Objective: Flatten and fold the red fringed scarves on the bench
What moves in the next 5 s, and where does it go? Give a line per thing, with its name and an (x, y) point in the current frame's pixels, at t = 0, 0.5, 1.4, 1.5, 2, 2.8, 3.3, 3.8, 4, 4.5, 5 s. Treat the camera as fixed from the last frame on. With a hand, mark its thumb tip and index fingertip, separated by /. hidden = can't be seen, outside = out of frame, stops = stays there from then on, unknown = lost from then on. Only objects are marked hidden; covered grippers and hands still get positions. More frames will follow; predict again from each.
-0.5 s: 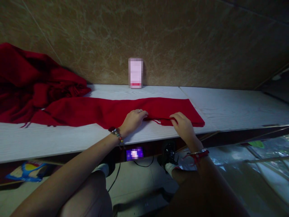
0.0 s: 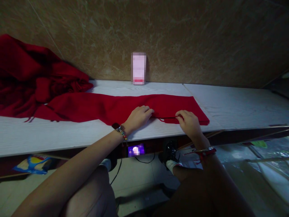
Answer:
left hand: (151, 115)/(152, 114) (151, 116)/(152, 117) (151, 113)/(152, 113) (151, 114)/(152, 113) (160, 116)/(158, 115) (158, 117)/(157, 117) (158, 120)/(160, 117) (160, 113)/(162, 112) (160, 109)/(159, 105) (159, 103)/(161, 98) (157, 118)/(161, 109)
right hand: (177, 116)/(174, 118) (173, 118)/(167, 116) (169, 113)/(164, 114) (168, 113)/(165, 115) (169, 114)/(165, 116) (171, 118)/(166, 119) (171, 119)/(166, 121) (171, 119)/(166, 121) (172, 119)/(166, 121) (172, 119)/(166, 121) (171, 119)/(165, 119)

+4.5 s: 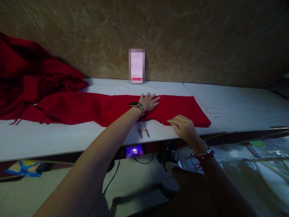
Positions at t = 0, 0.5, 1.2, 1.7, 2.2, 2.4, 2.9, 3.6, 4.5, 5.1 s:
left hand: (158, 104)/(159, 98) (156, 119)/(160, 110) (140, 123)/(143, 116) (141, 122)/(143, 118) (138, 119)/(141, 116) (137, 117)/(140, 115) (132, 114)/(135, 115) (135, 116)/(134, 117) (135, 116)/(135, 115) (133, 114)/(134, 112)
right hand: (171, 121)/(165, 123) (170, 121)/(164, 121) (174, 119)/(169, 120) (174, 118)/(169, 118) (156, 117)/(152, 117) (153, 116)/(149, 116) (154, 114)/(151, 117) (148, 117)/(148, 117) (144, 117)/(145, 117) (146, 114)/(147, 116)

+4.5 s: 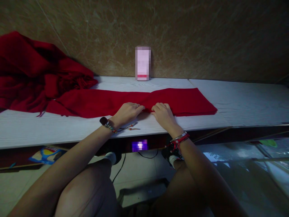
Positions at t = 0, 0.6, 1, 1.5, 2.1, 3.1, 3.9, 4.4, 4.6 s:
left hand: (142, 111)/(142, 110) (140, 109)/(141, 107) (139, 109)/(139, 110) (143, 110)/(140, 108) (143, 110)/(141, 109) (144, 112)/(144, 111) (147, 114)/(147, 111) (142, 112)/(142, 112) (141, 113)/(141, 113)

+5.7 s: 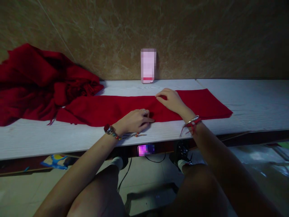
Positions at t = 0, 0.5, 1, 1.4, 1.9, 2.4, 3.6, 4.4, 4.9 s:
left hand: (150, 123)/(154, 122) (149, 123)/(154, 123) (150, 123)/(154, 123) (149, 123)/(154, 123) (149, 124)/(154, 122) (150, 125)/(154, 122) (151, 131)/(153, 122) (153, 125)/(154, 121) (154, 116)/(156, 111)
right hand: (156, 98)/(154, 99) (150, 97)/(148, 99) (149, 99)/(148, 99) (150, 91)/(147, 93) (148, 94)/(146, 92) (153, 94)/(150, 91) (162, 108)/(159, 101) (190, 101)/(187, 96) (174, 103)/(170, 97)

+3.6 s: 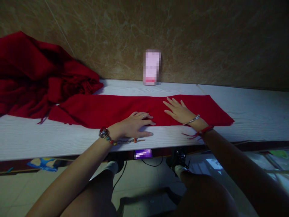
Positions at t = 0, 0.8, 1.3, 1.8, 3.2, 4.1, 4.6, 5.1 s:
long folded red fringed scarf: (138, 107) (138, 106) (136, 106) (136, 106) (149, 105) (162, 110) (163, 110) (166, 109)
left hand: (152, 135)/(154, 126) (154, 129)/(154, 125) (155, 120)/(157, 114) (155, 120)/(159, 112) (158, 120)/(159, 113) (159, 129)/(162, 119) (145, 117)/(149, 116) (146, 116)/(148, 116)
right hand: (163, 112)/(161, 103) (192, 106)/(189, 101) (175, 106)/(171, 101) (206, 96)/(198, 92) (190, 118)/(185, 111) (174, 125)/(167, 120) (176, 125)/(167, 119) (162, 124)/(159, 115)

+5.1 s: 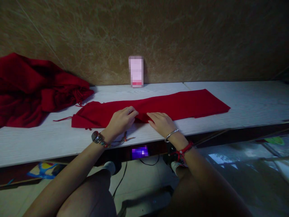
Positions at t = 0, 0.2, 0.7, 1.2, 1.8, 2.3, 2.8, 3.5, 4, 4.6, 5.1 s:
left hand: (132, 116)/(135, 115) (132, 116)/(135, 115) (127, 119)/(131, 114) (80, 104)/(88, 102) (82, 111)/(91, 109) (84, 78)/(86, 79) (99, 106)/(102, 100) (122, 115)/(125, 114) (111, 112)/(116, 110) (114, 111)/(118, 109) (119, 115)/(123, 115)
right hand: (149, 121)/(146, 114) (144, 123)/(142, 117) (147, 119)/(143, 120) (149, 118)/(143, 119) (149, 121)/(144, 123) (150, 121)/(145, 122) (148, 122)/(144, 122) (143, 122)/(141, 121) (147, 121)/(143, 122) (145, 118)/(142, 119) (148, 117)/(144, 119)

